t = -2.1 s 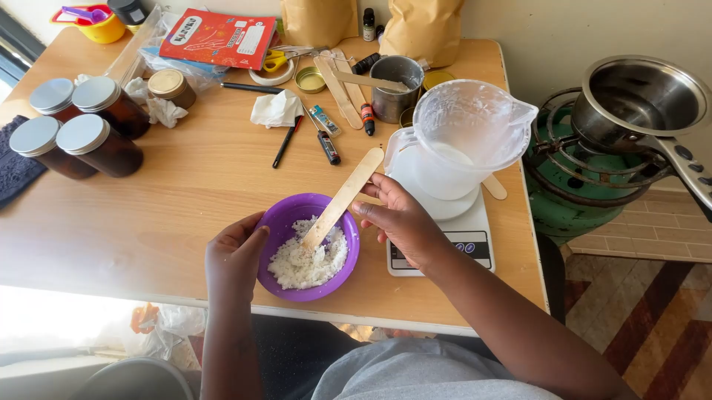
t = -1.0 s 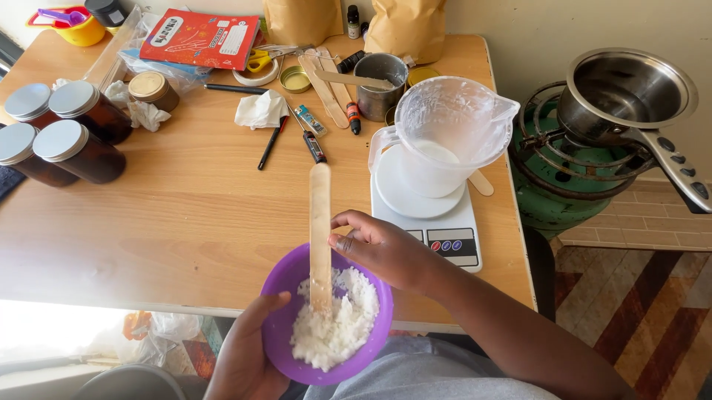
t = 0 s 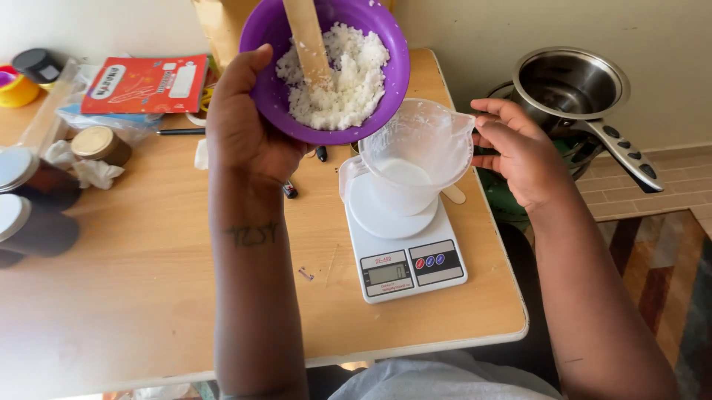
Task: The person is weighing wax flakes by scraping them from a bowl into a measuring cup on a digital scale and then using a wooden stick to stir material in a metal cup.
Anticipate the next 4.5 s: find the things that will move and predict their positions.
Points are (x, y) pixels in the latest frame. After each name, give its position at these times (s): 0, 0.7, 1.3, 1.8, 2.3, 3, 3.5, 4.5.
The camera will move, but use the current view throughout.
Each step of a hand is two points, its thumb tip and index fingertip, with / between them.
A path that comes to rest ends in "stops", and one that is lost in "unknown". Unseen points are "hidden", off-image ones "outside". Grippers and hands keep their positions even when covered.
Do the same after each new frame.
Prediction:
purple plastic bowl: (325, 67) (334, 81) (361, 86) (370, 73) (368, 70) (377, 67) (379, 66) (385, 66)
wide flat wooden stick: (300, 22) (314, 60) (343, 60) (406, 32) (487, 98) (520, 59) (513, 86) (517, 81)
left hand: (269, 53)/(282, 44) (276, 50)/(276, 50) (314, 54)/(312, 56) (328, 53)/(327, 42) (344, 56)/(323, 32) (354, 64)/(328, 28) (350, 60)/(328, 25) (358, 63)/(334, 23)
right hand: (484, 121)/(471, 105) (495, 105)/(488, 88) (542, 10)/(535, 5) outside (513, 96)/(513, 85) (580, 56)/(567, 57) (546, 76)/(541, 77) (561, 74)/(554, 74)

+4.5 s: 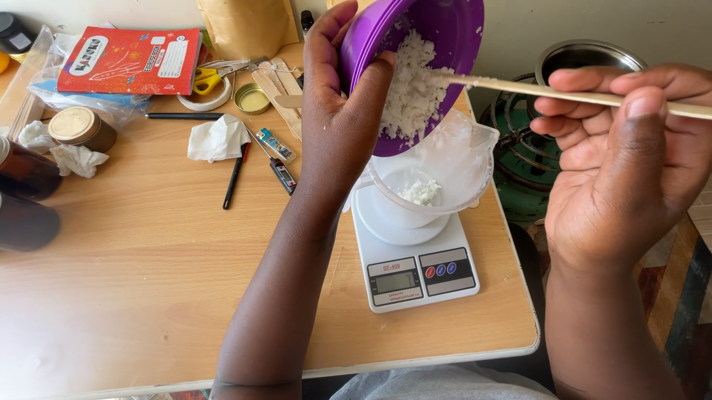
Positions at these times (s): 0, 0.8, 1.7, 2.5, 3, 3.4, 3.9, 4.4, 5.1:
purple plastic bowl: (413, 64) (423, 69) (426, 68) (425, 69) (426, 70) (429, 68) (430, 67) (431, 68) (435, 70)
wide flat wooden stick: (578, 96) (569, 104) (578, 114) (557, 71) (552, 80) (540, 112) (563, 125) (540, 138) (567, 95)
left hand: (381, 61)/(355, 10) (391, 63)/(364, 11) (396, 64)/(375, 12) (396, 60)/(368, 2) (402, 64)/(371, 6) (402, 62)/(375, 8) (405, 63)/(376, 6) (409, 66)/(373, 5) (415, 74)/(391, 11)
right hand: (641, 94)/(624, 91) (634, 108)/(615, 98) (665, 116)/(643, 94) (639, 90)/(617, 88) (619, 97)/(613, 98) (588, 112)/(594, 113) (614, 128)/(625, 116) (564, 144)/(584, 108) (632, 98)/(631, 87)

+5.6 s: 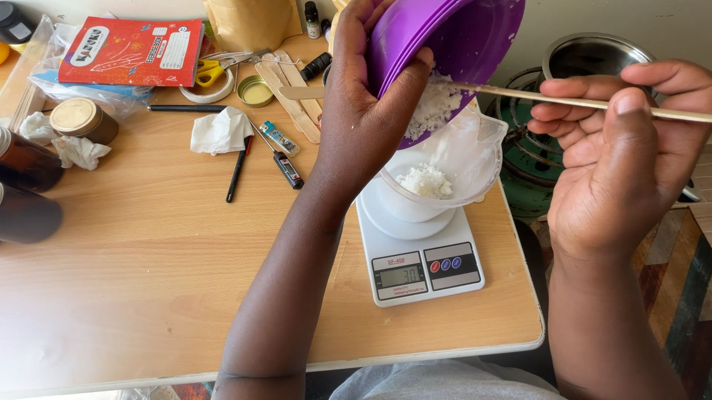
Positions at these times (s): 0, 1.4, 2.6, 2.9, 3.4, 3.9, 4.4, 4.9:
purple plastic bowl: (444, 58) (458, 59) (454, 61) (455, 63) (451, 62) (452, 63) stops
wide flat wooden stick: (578, 102) (584, 130) (578, 112) (560, 126) (572, 129) (577, 115) (572, 117) (576, 120)
left hand: (420, 56)/outside (435, 67)/outside (433, 65)/(412, 5) (434, 67)/(412, 2) (428, 64)/(410, 9) (432, 69)/(409, 2) (436, 72)/(413, 3) (435, 71)/(413, 6)
right hand: (629, 98)/(634, 82) (621, 143)/(618, 104) (644, 124)/(645, 85) (576, 134)/(598, 95) (598, 129)/(614, 94) (636, 115)/(642, 81) (594, 112)/(606, 82) (634, 114)/(624, 86)

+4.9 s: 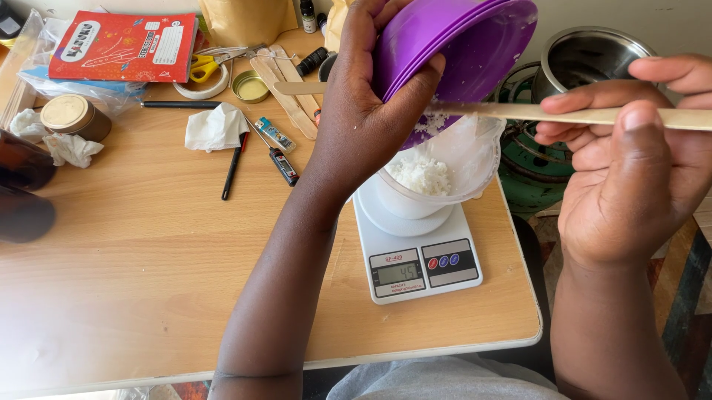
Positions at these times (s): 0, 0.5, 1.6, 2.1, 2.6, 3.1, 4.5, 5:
purple plastic bowl: (454, 59) (459, 61) (466, 61) (461, 60) (460, 60) (458, 59) (464, 65) (434, 58)
wide flat wooden stick: (578, 114) (576, 114) (592, 117) (581, 125) (579, 124) (581, 124) (552, 114) (543, 95)
left hand: (433, 64)/outside (436, 66)/outside (444, 78)/outside (436, 71)/outside (435, 72)/outside (433, 67)/outside (414, 35)/outside (374, 17)/outside
right hand: (639, 108)/(628, 79) (600, 106)/(605, 94) (637, 120)/(630, 97) (657, 112)/(638, 95) (652, 108)/(634, 97) (663, 108)/(631, 101) (613, 121)/(603, 116) (604, 114)/(589, 91)

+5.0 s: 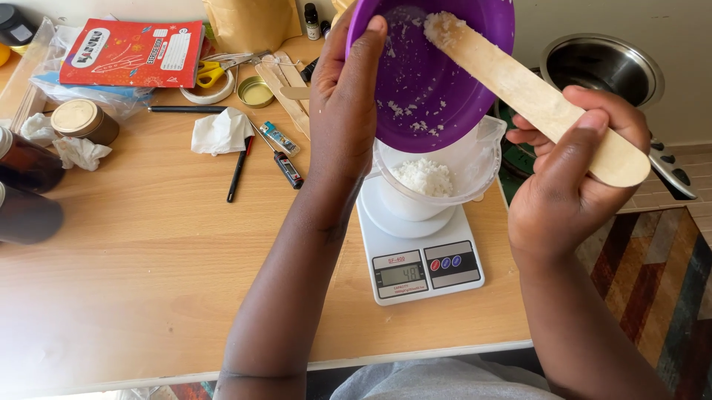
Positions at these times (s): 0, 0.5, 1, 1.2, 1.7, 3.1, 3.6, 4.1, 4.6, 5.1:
purple plastic bowl: (432, 64) (435, 65) (426, 64) (424, 64) (421, 66) (436, 69) (435, 70) (435, 67) (446, 71) (439, 68)
wide flat wooden stick: (536, 100) (524, 99) (521, 86) (512, 83) (503, 80) (516, 94) (527, 91) (533, 93) (533, 87) (507, 103)
left hand: (374, 26)/outside (378, 34)/(389, 7) (381, 34)/outside (378, 33)/outside (374, 30)/(384, 3) (375, 35)/(383, 3) (375, 35)/outside (371, 35)/(378, 3) (383, 35)/(396, 5) (375, 32)/(382, 6)
right hand: (594, 117)/(580, 96) (582, 115)/(560, 98) (578, 103)/(554, 90) (570, 103)/(546, 88) (561, 96)/(536, 83) (582, 104)/(552, 92) (588, 109)/(561, 94) (591, 110)/(567, 97) (599, 106)/(572, 90) (573, 109)/(543, 101)

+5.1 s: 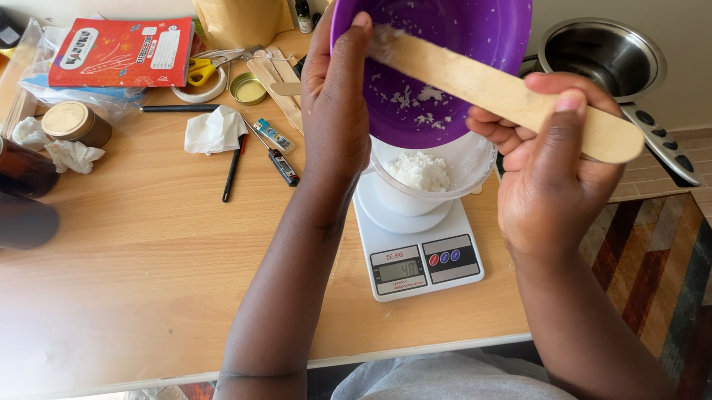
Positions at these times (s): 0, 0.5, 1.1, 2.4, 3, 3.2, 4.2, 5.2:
purple plastic bowl: (432, 59) (439, 61) (436, 61) (437, 62) (437, 59) (429, 57) (445, 64) (454, 62)
wide flat wooden stick: (503, 93) (508, 95) (502, 97) (546, 75) (558, 75) (543, 117) (543, 99) (565, 102)
left hand: (363, 23)/outside (365, 25)/outside (366, 24)/(381, 3) (360, 23)/outside (377, 29)/outside (365, 26)/outside (390, 49)/(399, 7) (398, 106)/(445, 31)
right hand: (573, 98)/(541, 90) (573, 105)/(550, 95) (563, 110)/(536, 96) (645, 86)/(603, 60) (605, 80)/(586, 77) (575, 110)/(556, 110) (605, 110)/(596, 104) (664, 91)/(631, 79)

